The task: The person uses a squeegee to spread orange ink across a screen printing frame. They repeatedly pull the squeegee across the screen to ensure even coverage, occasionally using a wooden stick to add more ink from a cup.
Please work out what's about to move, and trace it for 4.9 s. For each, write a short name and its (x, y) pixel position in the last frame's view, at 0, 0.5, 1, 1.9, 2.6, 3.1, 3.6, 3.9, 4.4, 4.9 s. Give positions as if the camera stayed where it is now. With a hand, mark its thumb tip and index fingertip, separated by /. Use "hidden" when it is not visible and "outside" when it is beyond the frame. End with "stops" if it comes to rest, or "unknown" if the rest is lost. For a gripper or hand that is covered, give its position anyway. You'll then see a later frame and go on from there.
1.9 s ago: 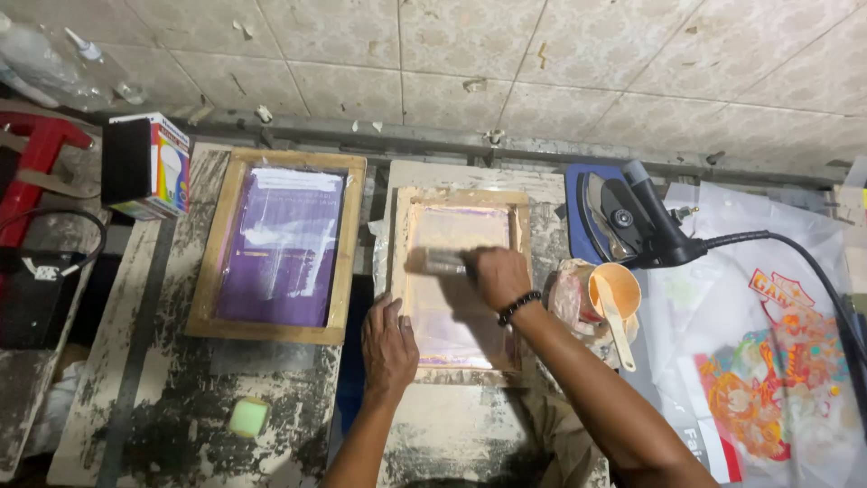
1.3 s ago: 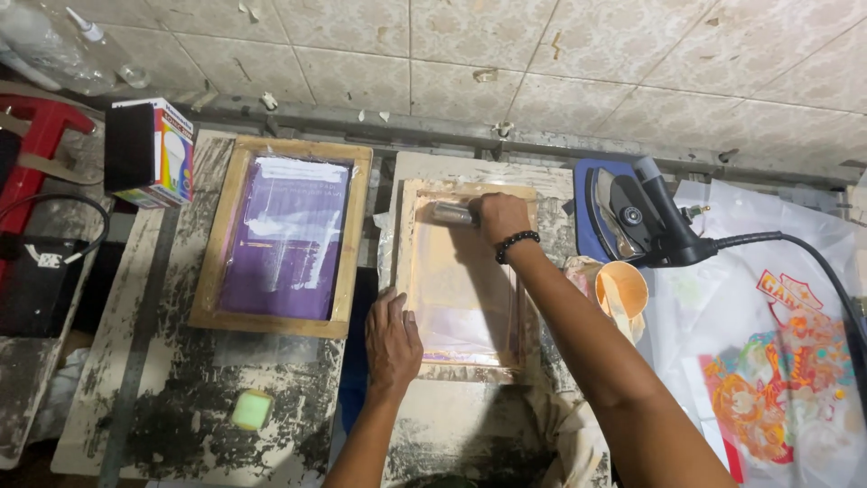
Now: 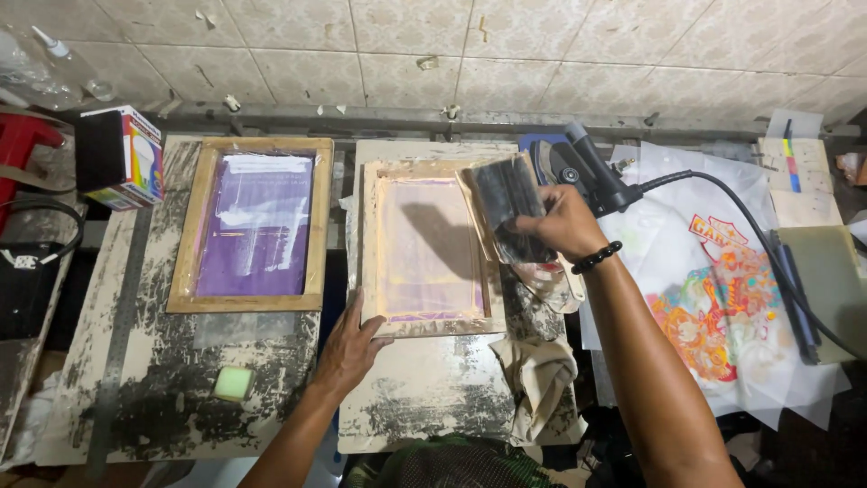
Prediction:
metal-handled squeegee: (508, 210) (526, 136) (480, 185) (419, 241) (416, 262) (418, 231) (417, 267) (414, 217) (397, 194) (409, 233)
wooden screen frame with orange ink: (432, 248) (437, 210) (424, 240) stops
left hand: (389, 336)/(383, 319) (371, 251)/(374, 239) (370, 325)/(377, 302) (377, 275)/(369, 259) (374, 270)/(370, 262) (376, 271)/(371, 261) (375, 270)/(371, 261) (375, 270)/(372, 261) (372, 270)/(370, 263) (368, 269)/(370, 258)
right hand: (506, 228)/(512, 217) (507, 158)/(521, 144) (476, 205)/(484, 193) (432, 251)/(424, 234) (445, 267)/(448, 269) (444, 233)/(444, 238) (443, 276)/(449, 277) (438, 223)/(431, 224) (423, 195)/(426, 200) (437, 237)/(443, 241)

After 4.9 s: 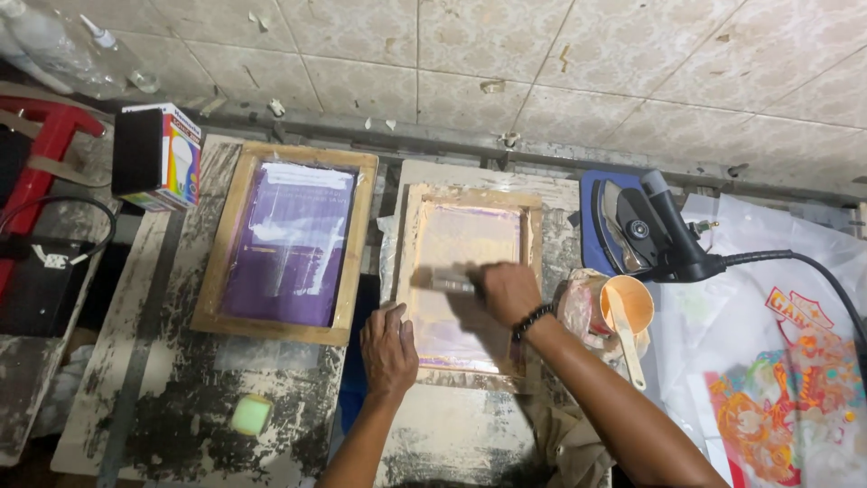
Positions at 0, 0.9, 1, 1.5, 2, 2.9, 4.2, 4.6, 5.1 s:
metal-handled squeegee: (451, 281) (460, 316) (458, 327) (458, 296) (449, 282) (487, 303) (564, 286) (462, 247) (464, 238)
wooden screen frame with orange ink: (467, 285) (467, 285) (467, 285) (467, 285) (467, 285) (467, 285) (481, 296) stops
left hand: (404, 321)/(407, 305) (408, 322)/(408, 308) (407, 322)/(407, 308) (409, 320)/(407, 307) (405, 318)/(408, 305) (430, 372)/(412, 339) (424, 388)/(425, 369) (437, 340)/(412, 305) (438, 338)/(410, 300)
right hand: (482, 290)/(488, 294) (483, 324)/(483, 329) (486, 341)/(488, 341) (489, 307)/(485, 308) (472, 291)/(475, 294) (494, 327)/(502, 297) (544, 301)/(554, 294) (492, 249)/(478, 243) (488, 236)/(483, 237)

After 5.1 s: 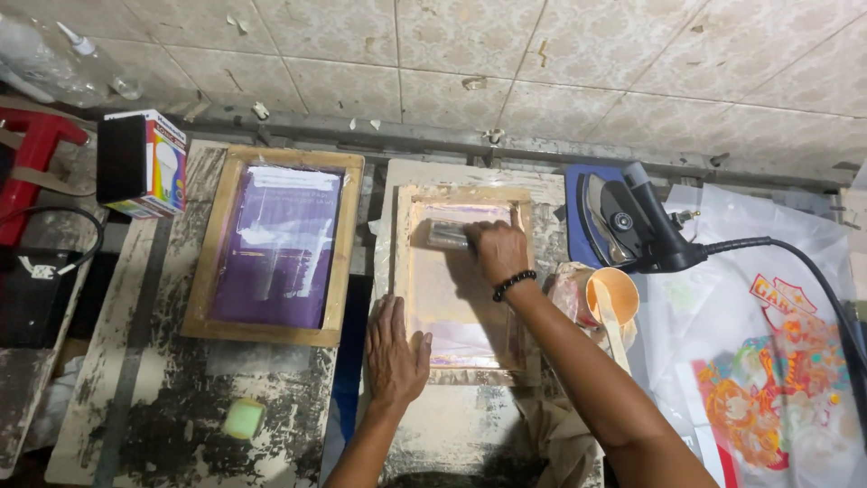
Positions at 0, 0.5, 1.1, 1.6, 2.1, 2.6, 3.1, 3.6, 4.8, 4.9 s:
metal-handled squeegee: (451, 235) (449, 284) (451, 227) (454, 249) (448, 226) (450, 272) (458, 234) (453, 313) (447, 220) (448, 231)
left hand: (427, 334)/(399, 297) (413, 332)/(401, 297) (410, 334)/(401, 300) stops
right hand: (474, 231)/(470, 232) (481, 293)/(482, 294) (476, 231)/(473, 233) (476, 258)/(477, 257) (481, 230)/(480, 232) (481, 282)/(480, 283) (490, 244)/(486, 248) (487, 328)/(486, 323) (480, 226)/(479, 230) (479, 236)/(479, 241)

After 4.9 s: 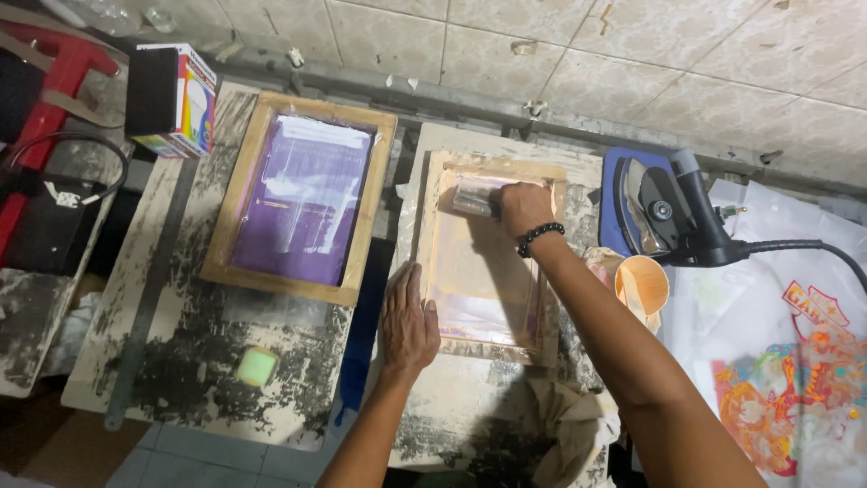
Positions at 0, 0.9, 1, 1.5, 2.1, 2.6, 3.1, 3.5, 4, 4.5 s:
metal-handled squeegee: (475, 201) (565, 268) (576, 274) (640, 262) (597, 294) (518, 307) (460, 292) (473, 293) (480, 285) (482, 281)
wooden screen frame with orange ink: (492, 256) (491, 262) (494, 262) (514, 259) (495, 277) (510, 286) stops
flat wooden stick: (631, 294) (631, 294) (631, 294) (631, 294) (631, 294) (631, 294) (630, 305) (628, 289) (611, 362) (568, 371)
left hand: (428, 303)/(419, 266) (427, 353)/(426, 326) (426, 351)/(425, 329) (425, 307)/(421, 277) (419, 354)/(417, 332) (483, 349)/(466, 333) (439, 259)/(410, 253) (456, 258)/(423, 252) (465, 239)/(432, 226) (468, 231)/(438, 218)
right hand: (507, 209)/(507, 214) (565, 283)/(570, 280) (572, 288)/(579, 283) (646, 275)/(650, 264) (607, 304)/(614, 297) (528, 325)/(524, 322) (647, 348)/(680, 344) (645, 324)/(660, 316) (680, 422)/(652, 388) (637, 427)/(617, 394)

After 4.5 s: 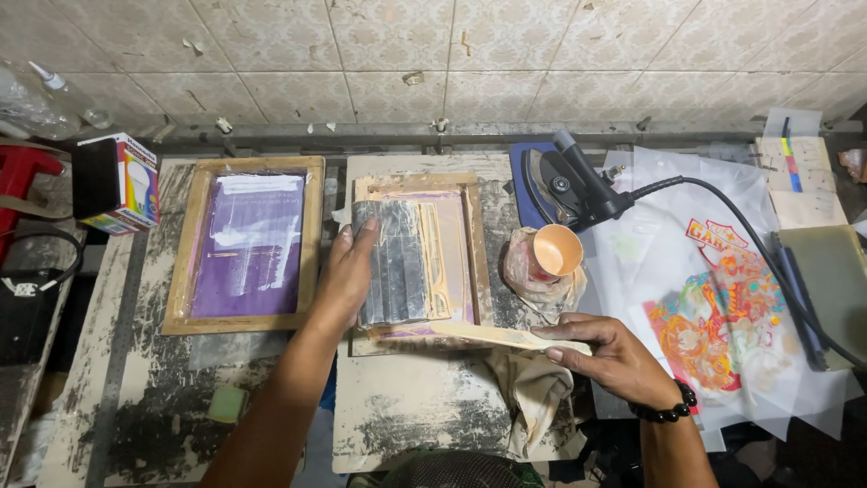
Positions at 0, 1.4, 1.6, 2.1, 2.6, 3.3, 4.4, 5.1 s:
metal-handled squeegee: (401, 263) (403, 262) (404, 262) (405, 262) (407, 267) (413, 287) (353, 336) (354, 325)
flat wooden stick: (511, 338) (514, 334) (515, 334) (514, 335) (515, 329) (522, 303) (438, 242) (438, 243)
left hand: (371, 219)/(358, 221) (374, 219)/(355, 221) (376, 219)/(359, 221) (374, 217)/(362, 225) (375, 227)/(366, 228) (374, 246)/(365, 237) (314, 299)/(306, 295) (311, 295)/(322, 284)
right hand: (551, 354)/(533, 333) (554, 350)/(534, 327) (555, 351)/(534, 330) (547, 352)/(531, 335) (550, 349)/(536, 332) (556, 324)/(543, 303) (464, 266)/(453, 258) (453, 293)/(451, 273)

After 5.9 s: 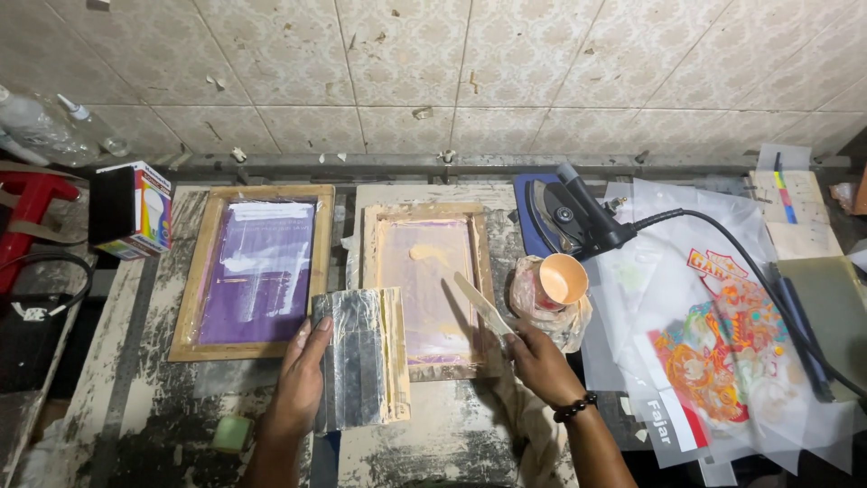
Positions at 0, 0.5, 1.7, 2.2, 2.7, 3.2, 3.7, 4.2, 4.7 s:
flat wooden stick: (484, 306) (476, 282) (456, 285) (505, 297) (470, 279) (468, 267) (472, 265) (471, 269) (468, 271)
left hand: (325, 324)/(310, 318) (328, 347)/(337, 315) (337, 344)/(344, 308) (330, 322)/(320, 317) (339, 312)/(341, 305) (334, 311)/(334, 307) (333, 313)/(341, 306) (332, 314)/(340, 304) (330, 313)/(329, 307)
right hand: (508, 334)/(495, 322) (498, 319)/(499, 292) (472, 344)/(464, 318) (527, 332)/(520, 305) (485, 305)/(481, 293) (484, 278)/(488, 302) (496, 300)/(487, 275) (486, 300)/(484, 282) (480, 291)/(476, 301)

